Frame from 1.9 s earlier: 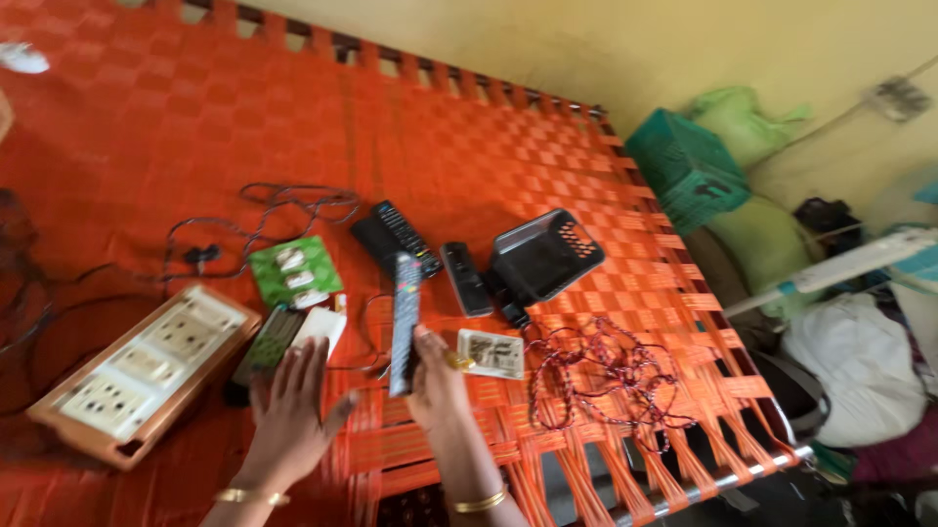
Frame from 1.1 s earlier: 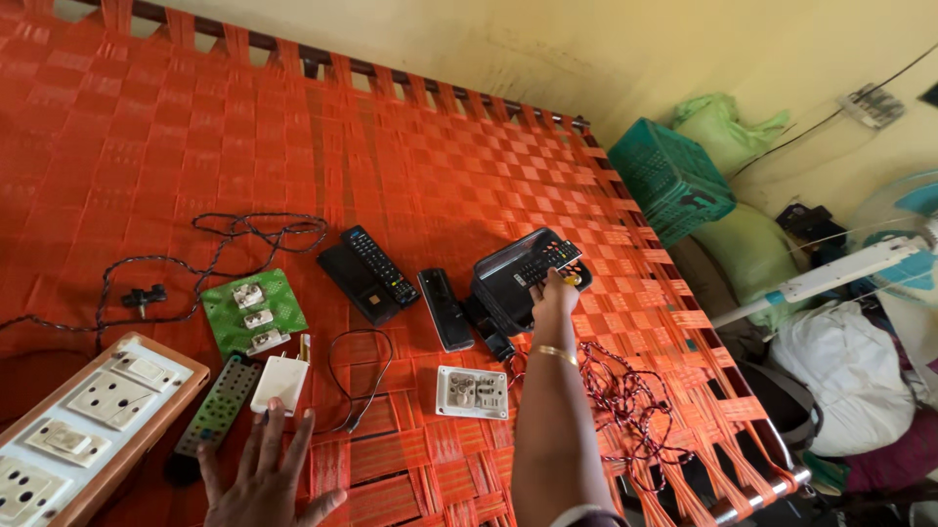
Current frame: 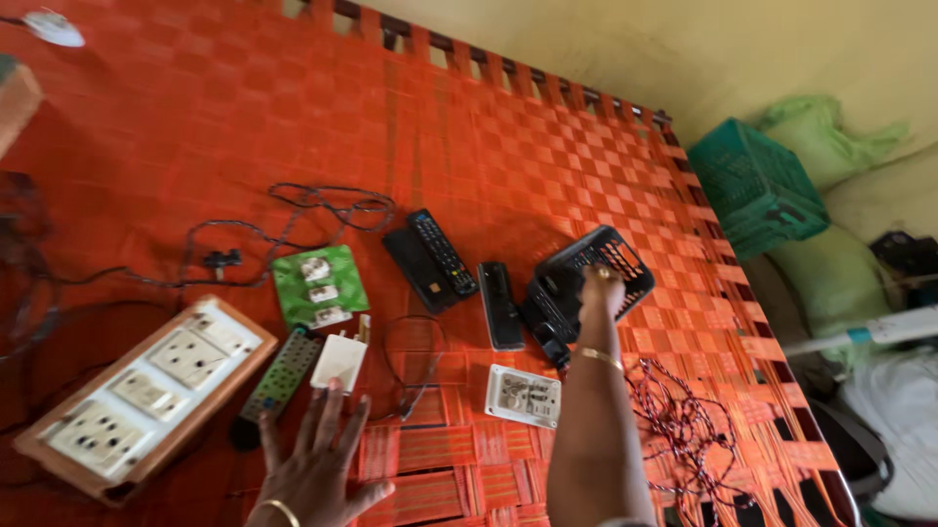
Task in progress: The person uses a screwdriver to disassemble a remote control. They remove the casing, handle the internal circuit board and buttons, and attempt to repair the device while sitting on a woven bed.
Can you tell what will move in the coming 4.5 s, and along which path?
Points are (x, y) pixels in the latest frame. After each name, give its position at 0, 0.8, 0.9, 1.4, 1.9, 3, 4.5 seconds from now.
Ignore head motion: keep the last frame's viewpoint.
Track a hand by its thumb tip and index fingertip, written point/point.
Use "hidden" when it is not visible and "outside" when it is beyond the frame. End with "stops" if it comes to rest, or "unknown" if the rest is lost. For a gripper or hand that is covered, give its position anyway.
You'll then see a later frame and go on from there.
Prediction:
black remote control: (564, 278) (539, 295) stops
yellow-handled screwdriver: (604, 274) (428, 427) (429, 427) (418, 433) (508, 355) outside (380, 454)
black remote casing with rounded end: (277, 385) (277, 385) (277, 385) (277, 385) (257, 405) (172, 418) (242, 422)
green and white rubber keypad: (281, 376) (281, 376) (281, 376) (281, 376) (255, 405) (126, 438) (174, 470)
small white switch box: (523, 397) (523, 397) (523, 397) (523, 397) (495, 390) (497, 411) (497, 411)
left hand: (389, 488)/(356, 399) (387, 469)/(364, 387) (384, 473)/(358, 390) (328, 435)/(317, 420) (275, 435)/(238, 389) (133, 398)/(228, 369) (259, 405)/(287, 395)
right hand: (587, 266)/(593, 263) (414, 417)/(422, 403) (421, 412)/(427, 399) (407, 412)/(415, 403) (504, 353)/(517, 342) (259, 515)/(260, 502) (348, 425)/(345, 410)

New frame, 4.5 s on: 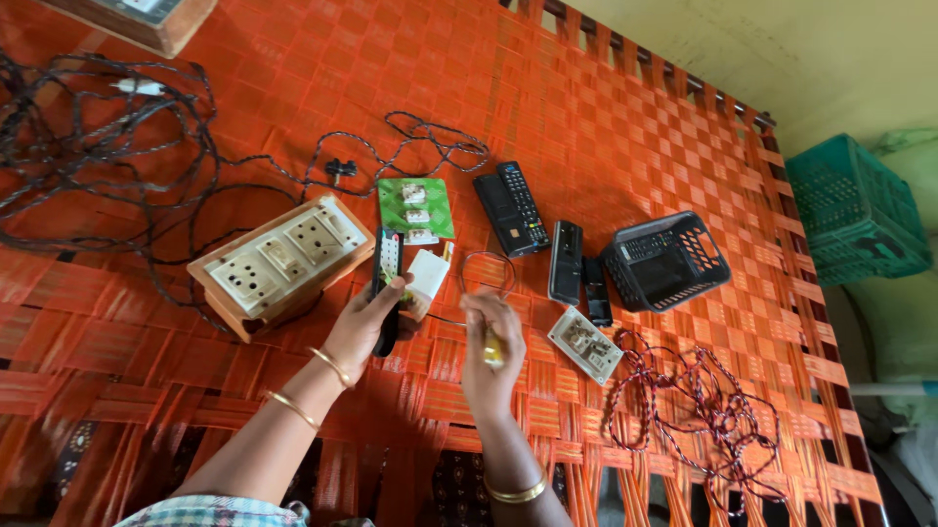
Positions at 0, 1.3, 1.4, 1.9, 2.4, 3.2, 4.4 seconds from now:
yellow-handled screwdriver: (490, 343) (503, 310) (489, 310) (483, 342) (420, 353) (433, 349) (540, 318)
black remote casing with rounded end: (387, 290) (371, 280) (371, 279) (380, 282) (385, 283) (376, 277) (351, 265)
green and white rubber keypad: (388, 275) (466, 341) (444, 344) stops
left hand: (397, 282)/(411, 286) (346, 258)/(401, 267) (341, 256)/(403, 266) (351, 262)/(414, 266) (358, 267)/(414, 264) (347, 263)/(403, 259) (330, 252)/(373, 242)
right hand: (468, 313)/(467, 301) (479, 319)/(469, 317) (476, 311)/(476, 315) (463, 331)/(458, 317) (405, 349)/(411, 318) (416, 338)/(427, 312) (526, 309)/(534, 305)

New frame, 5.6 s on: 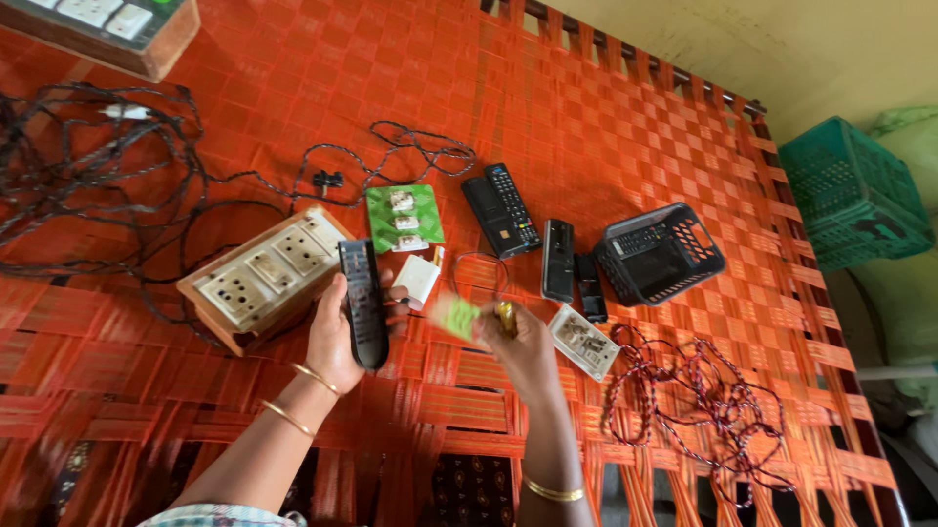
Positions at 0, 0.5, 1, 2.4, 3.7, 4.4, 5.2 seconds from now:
yellow-handled screwdriver: (504, 313) (393, 364) (399, 360) (470, 340) (465, 345) (460, 349) (473, 348)
black remote casing with rounded end: (363, 303) (396, 331) (399, 331) (401, 327) (407, 331) stops
green and white rubber keypad: (456, 316) (407, 306) (402, 297) (405, 313) (416, 314) stops
left hand: (335, 274)/(387, 275) (373, 303)/(422, 304) (395, 305)/(426, 296) (416, 327)/(427, 306) (425, 336)/(434, 332) (428, 339)/(438, 336) (427, 343)/(442, 331)
right hand: (481, 322)/(479, 323) (399, 350)/(394, 332) (408, 359)/(404, 332) (458, 339)/(465, 316) (448, 341)/(457, 318) (446, 345)/(453, 326) (459, 341)/(465, 321)

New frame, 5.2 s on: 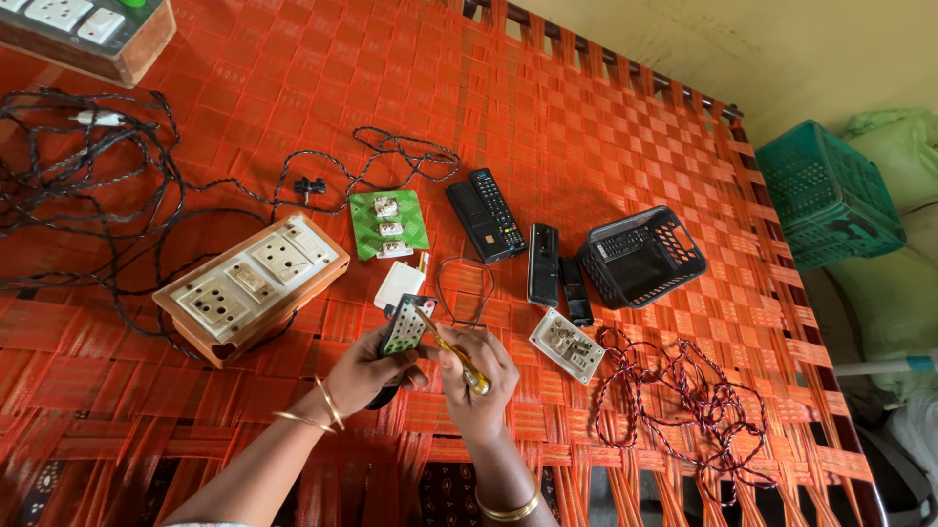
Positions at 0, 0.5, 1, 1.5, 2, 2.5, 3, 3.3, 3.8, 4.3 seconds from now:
yellow-handled screwdriver: (457, 357) (459, 359) (504, 329) (481, 331) (431, 353) (491, 337) (470, 340) (463, 346) (463, 345) (469, 333)
black remote casing with rounded end: (394, 347) (393, 348) (370, 306) (384, 341) (402, 355) (397, 359) (416, 359) (414, 360) (413, 360) (400, 366)
green and white rubber keypad: (403, 329) (402, 332) (390, 316) (386, 331) (404, 344) (400, 350) (421, 349) (417, 354) (416, 355) (404, 358)
left hand: (411, 353)/(427, 339) (412, 353)/(423, 339) (375, 325)/(386, 286) (395, 333)/(414, 316) (387, 318)/(418, 345) (409, 341)/(432, 341) (425, 354)/(437, 346) (430, 361)/(436, 353) (428, 360)/(427, 368) (416, 342)/(431, 348)
right hand: (443, 351)/(449, 330) (439, 346)/(443, 336) (507, 311)/(493, 311) (460, 318)/(454, 307) (411, 345)/(423, 303) (464, 322)/(467, 306) (447, 334)/(445, 322) (447, 340)/(451, 326) (434, 341)/(428, 329) (436, 333)/(437, 303)

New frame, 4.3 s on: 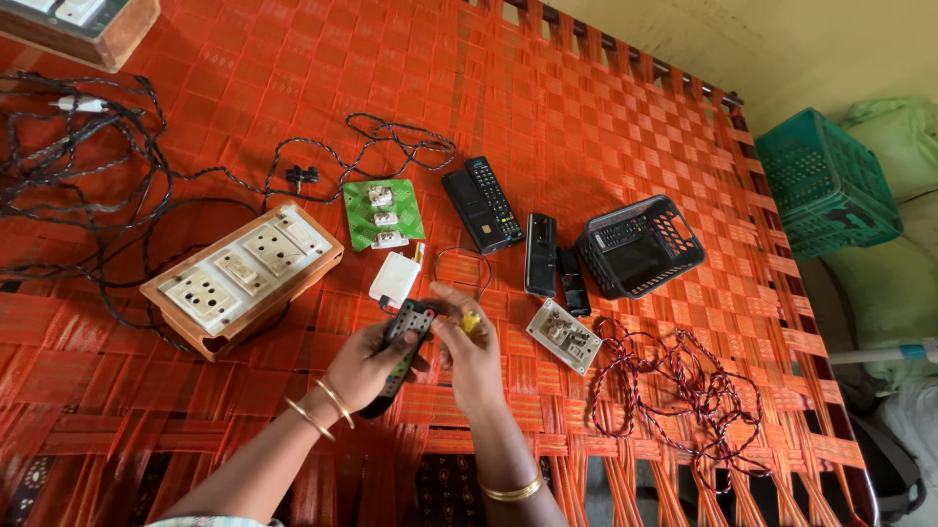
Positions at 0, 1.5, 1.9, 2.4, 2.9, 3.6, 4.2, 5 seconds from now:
yellow-handled screwdriver: (467, 322) (442, 325) (440, 321) (437, 319) (439, 318) (430, 323) (433, 322) (443, 319)
black remote casing with rounded end: (397, 356) (399, 333) (395, 347) (399, 344) (398, 338) (398, 332) (402, 335) (398, 354)
green and white rubber keypad: (402, 347) (404, 323) (399, 337) (403, 334) (403, 329) (401, 321) (408, 322) (401, 347)
left hand: (414, 332)/(428, 337) (398, 327)/(408, 299) (398, 317)/(391, 304) (399, 319)/(391, 302) (398, 321)/(389, 298) (393, 319)/(386, 290) (400, 327)/(401, 311) (400, 336)/(401, 312)
right hand: (434, 323)/(435, 292) (421, 328)/(421, 325) (421, 329)/(423, 317) (416, 334)/(417, 311) (410, 335)/(411, 310) (401, 338)/(404, 319) (416, 335)/(411, 313) (422, 323)/(420, 313)

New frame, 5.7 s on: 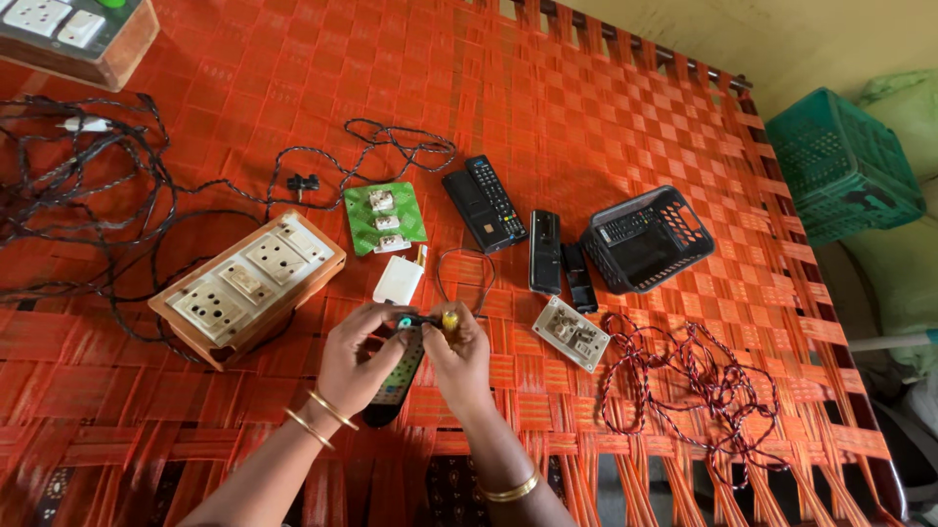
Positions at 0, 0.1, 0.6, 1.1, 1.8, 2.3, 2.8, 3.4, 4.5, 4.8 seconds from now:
yellow-handled screwdriver: (450, 321) (449, 322) (399, 350) (410, 359) (400, 362) (423, 358) (436, 349) (454, 343) stops
black remote casing with rounded end: (397, 366) (396, 368) (367, 338) (363, 320) (363, 301) (376, 337) (402, 370) (405, 362) (408, 350) (406, 348)
green and white rubber keypad: (399, 362) (398, 362) (367, 329) (366, 325) (371, 299) (375, 332) (402, 371) (410, 358) (413, 347) (410, 344)
left hand: (401, 337)/(405, 316) (403, 337)/(406, 317) (350, 289)/(354, 279) (351, 292)/(383, 270) (346, 294)/(386, 273) (334, 292)/(400, 292) (397, 321)/(431, 355) (402, 332)/(437, 354) (427, 357)/(436, 356) (425, 352)/(430, 364)
right hand: (429, 327)/(430, 321) (427, 328)/(429, 324) (377, 361)/(385, 336) (380, 352)/(390, 330) (393, 355)/(388, 316) (399, 344)/(403, 329) (418, 338)/(422, 311) (433, 330)/(436, 320) stops

